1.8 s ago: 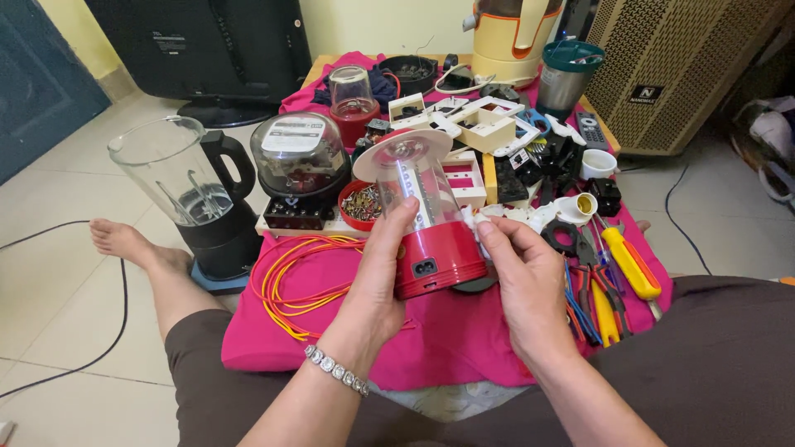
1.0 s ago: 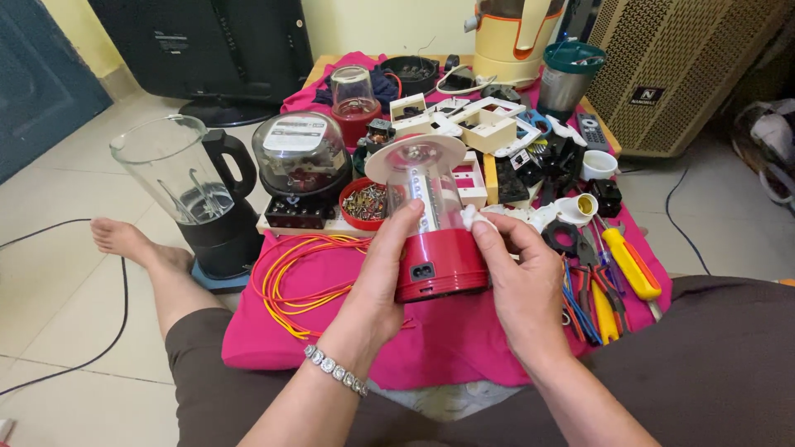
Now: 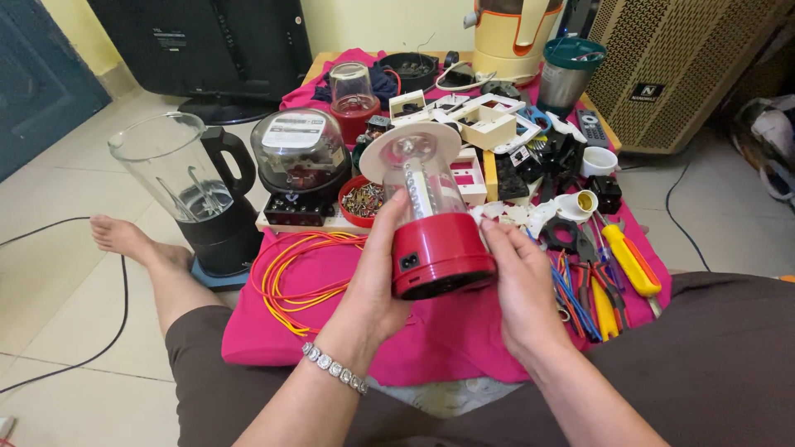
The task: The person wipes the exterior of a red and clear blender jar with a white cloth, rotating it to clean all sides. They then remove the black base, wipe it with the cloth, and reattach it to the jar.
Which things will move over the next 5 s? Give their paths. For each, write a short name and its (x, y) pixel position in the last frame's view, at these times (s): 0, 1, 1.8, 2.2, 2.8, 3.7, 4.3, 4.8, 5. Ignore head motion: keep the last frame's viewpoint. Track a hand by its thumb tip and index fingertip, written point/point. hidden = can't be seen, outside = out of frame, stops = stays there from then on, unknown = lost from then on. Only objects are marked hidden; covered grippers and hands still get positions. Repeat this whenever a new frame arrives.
small white cloth: (482, 220) (480, 223) (482, 227) (484, 227) (480, 225) (431, 232) (440, 223) (445, 216) (462, 207)
left hand: (401, 182)/(427, 202) (459, 209)/(410, 207) (453, 208)/(405, 207) (465, 207)/(401, 200) (464, 211)/(415, 208) (422, 208)/(391, 211) (431, 199)/(390, 209) (438, 207)/(396, 215) (451, 209)/(410, 214)
right hand: (490, 224)/(478, 227) (478, 230)/(478, 225) (478, 235)/(478, 229) (482, 234)/(479, 229) (476, 231)/(476, 224) (443, 243)/(431, 222) (442, 236)/(443, 217) (447, 226)/(446, 210) (464, 221)/(464, 207)

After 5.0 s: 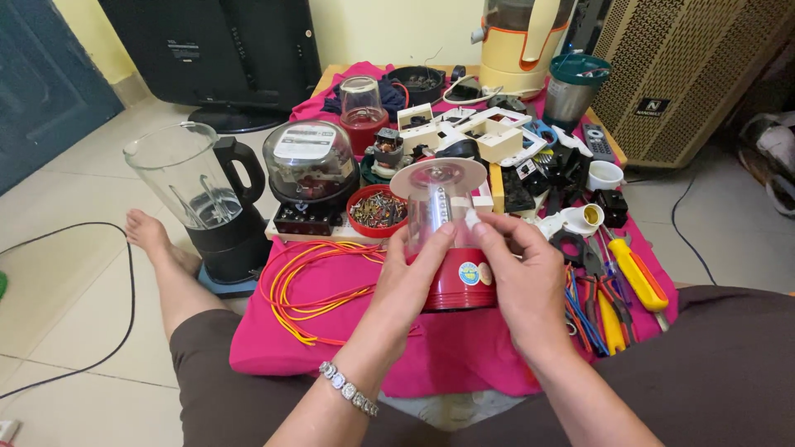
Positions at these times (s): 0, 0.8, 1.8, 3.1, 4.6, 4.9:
red and clear lantern-like jar: (445, 230) (437, 216) (429, 230) (422, 229) (463, 259) (437, 243)
small white cloth: (472, 219) (471, 220) (470, 233) (459, 240) (487, 215) (465, 232)
left hand: (464, 221)/(420, 224) (455, 217)/(406, 204) (468, 234)/(397, 203) (418, 216)/(392, 212) (464, 221)/(443, 229) (415, 196)/(415, 215)
right hand: (475, 233)/(475, 219) (473, 235)/(470, 222) (470, 246)/(472, 238) (457, 258)/(461, 234) (489, 228)/(490, 210) (469, 243)/(467, 230)

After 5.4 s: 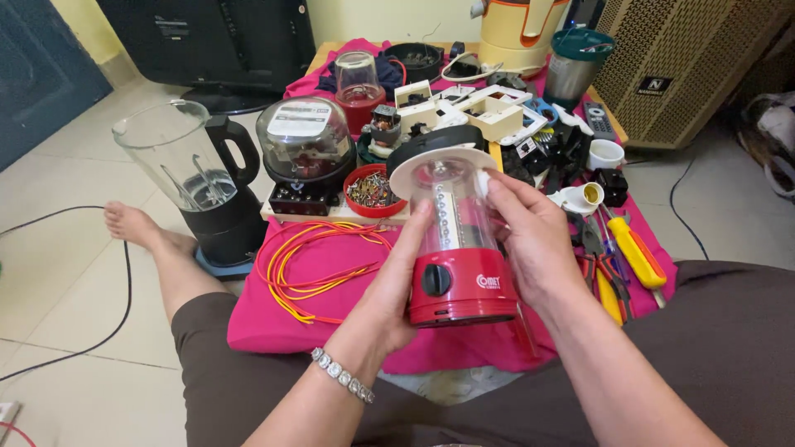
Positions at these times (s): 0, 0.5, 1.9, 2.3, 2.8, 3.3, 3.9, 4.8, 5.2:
red and clear lantern-like jar: (452, 233) (453, 218) (471, 207) (473, 230) (480, 242) (485, 221) (457, 257) (479, 239) (466, 263)
small white cloth: (482, 184) (480, 173) (511, 174) (526, 165) (515, 176) (513, 193) (510, 212) stops
left hand: (427, 190)/(444, 217) (408, 171)/(462, 205) (415, 175)/(484, 206) (491, 186)/(446, 193) (488, 191)/(443, 206) (463, 164)/(473, 206) (494, 210)/(427, 207) (438, 180)/(477, 216) (487, 216)/(440, 219)
right hand: (486, 186)/(486, 174) (484, 181)/(479, 174) (496, 166)/(498, 165) (501, 161)/(509, 156) (502, 176)/(509, 170) (497, 189)/(506, 182) (490, 204)/(495, 213) (476, 220)/(486, 224) (491, 215)/(499, 227)

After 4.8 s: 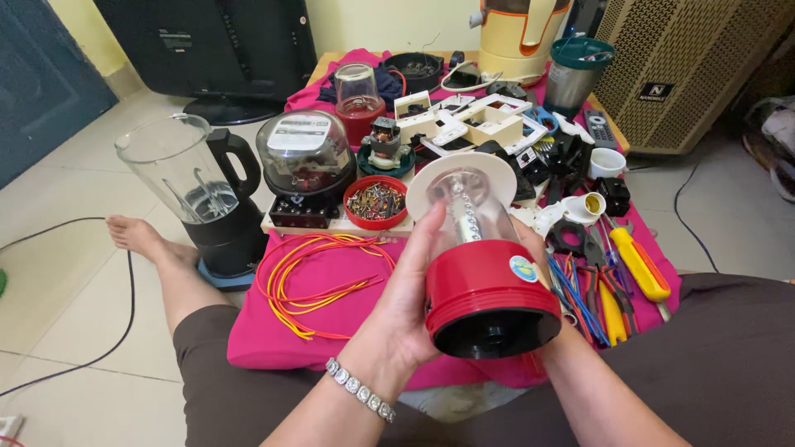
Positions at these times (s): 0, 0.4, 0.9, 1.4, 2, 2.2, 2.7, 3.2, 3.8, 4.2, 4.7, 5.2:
red and clear lantern-like jar: (481, 255) (469, 278) (471, 262) (471, 270) (458, 244) (455, 237) (466, 249) (485, 279) (503, 267) (472, 252) (448, 245) (444, 247)
small white cloth: (514, 228) (514, 229) (500, 224) (513, 214) hidden hidden hidden (529, 216) (531, 209) (518, 215) (541, 212) (514, 222)
left hand: (440, 197)/(479, 230) (489, 234)/(442, 233) (427, 215)/(478, 248) (456, 233)/(438, 236) (408, 215)/(455, 237) (404, 211)/(450, 228) (422, 219)/(457, 238) (479, 238)/(455, 244) (468, 229)/(488, 260) (435, 216)/(474, 242) (490, 271)/(420, 207) (487, 295)/(429, 228)
right hand: (479, 233)/(489, 237) (493, 228)/(502, 240) (467, 237)/(473, 238) (500, 215)/(510, 218) (488, 221)/(480, 229) (472, 222)/(466, 230) (488, 226)/(487, 230) (513, 214)/(523, 213) (510, 205)/(515, 215) (508, 205)/(499, 235) (540, 206)/(556, 191) (513, 216)/(517, 190)

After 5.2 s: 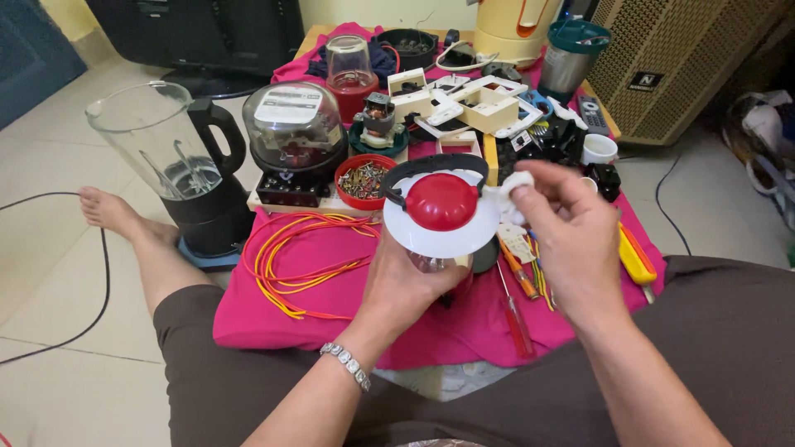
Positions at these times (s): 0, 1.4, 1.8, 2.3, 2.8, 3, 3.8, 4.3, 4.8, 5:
red and clear lantern-like jar: (440, 221) (416, 200) (390, 172) (461, 168) stops
small white cloth: (512, 196) (521, 217) (462, 249) (549, 274) (455, 296) (442, 282) (424, 234) (402, 245) (393, 254) (395, 227)
round black base cover: (484, 255) (484, 255) (461, 218) (520, 242) (431, 252) (403, 251) (404, 243) (386, 234) (385, 232) (406, 245)
left hand: (483, 269)/(424, 202) (452, 256)/(406, 205) (439, 207)/(368, 166) (479, 204)/(438, 155) (378, 216)/(442, 237) (354, 213)/(418, 223) (353, 201)/(411, 208) (332, 187)/(392, 192) (329, 193)/(383, 201) (361, 205)/(415, 207)
right hand: (511, 190)/(516, 163) (517, 213)/(518, 206) (464, 248)/(466, 243) (547, 270)/(544, 270) (460, 295)/(453, 288) (449, 278)/(443, 255) (430, 234)/(432, 230) (410, 247)/(408, 238) (398, 263)/(397, 253) (402, 233)/(394, 221)

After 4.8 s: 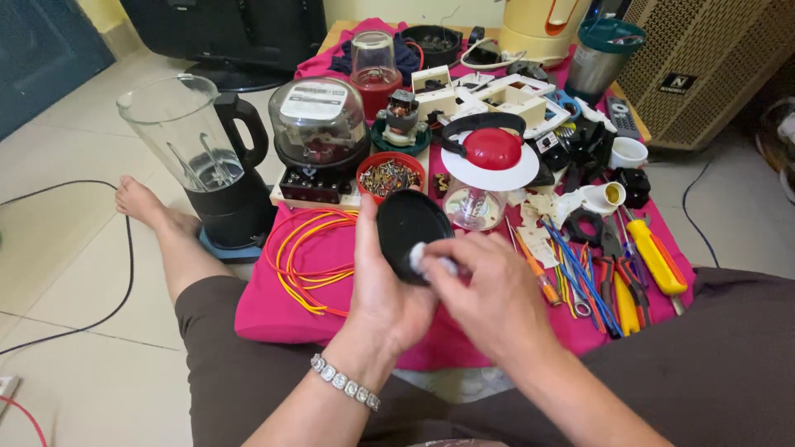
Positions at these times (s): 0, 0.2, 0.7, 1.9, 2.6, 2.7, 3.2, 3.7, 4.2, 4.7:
small white cloth: (421, 258) (425, 232) (421, 256) (465, 227) (460, 243) (460, 246) (469, 218) (479, 236) (438, 242) (455, 222)
round black base cover: (415, 236) (436, 250) (429, 243) (460, 258) (453, 233) (448, 244) (456, 227) (453, 273) (443, 271) (438, 248)
left hand: (360, 196)/(413, 205) (391, 209)/(445, 212) (382, 197)/(435, 209) (426, 217)/(477, 215) (461, 218)/(453, 181) (442, 217)/(441, 178) (448, 201)/(456, 174) (483, 228)/(477, 200) (413, 219)/(465, 231) (399, 197)/(455, 212)
right hand: (427, 268)/(425, 258) (432, 239)/(425, 226) (430, 253)/(422, 242) (475, 234)/(480, 232) (454, 250)/(447, 258) (460, 242)/(450, 249) (468, 218)/(465, 240) (465, 231)/(471, 236) (438, 249)/(429, 235) (455, 238)/(456, 217)

